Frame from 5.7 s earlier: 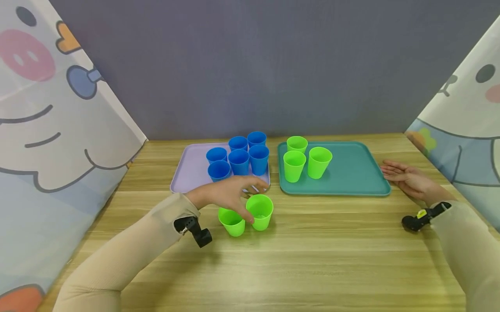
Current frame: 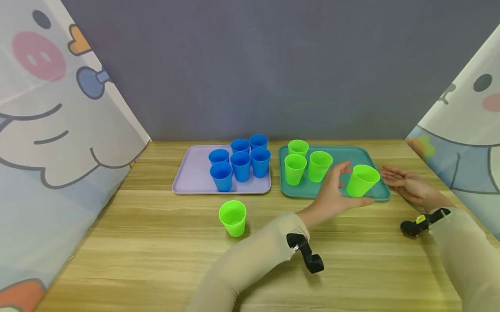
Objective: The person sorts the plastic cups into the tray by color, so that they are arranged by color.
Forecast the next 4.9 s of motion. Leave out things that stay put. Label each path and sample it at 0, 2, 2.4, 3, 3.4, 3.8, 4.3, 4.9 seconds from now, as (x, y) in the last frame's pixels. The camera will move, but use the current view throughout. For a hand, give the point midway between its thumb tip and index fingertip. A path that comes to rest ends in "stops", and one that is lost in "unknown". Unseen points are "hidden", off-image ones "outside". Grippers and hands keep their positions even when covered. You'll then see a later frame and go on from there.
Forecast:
green plastic cup: (233, 218) (233, 218) (233, 217) (236, 215) (253, 210) (277, 203) (297, 193) (316, 187)
left hand: (367, 180) (223, 209) (228, 215) (234, 216) (251, 209) (276, 200) (297, 190) (318, 184)

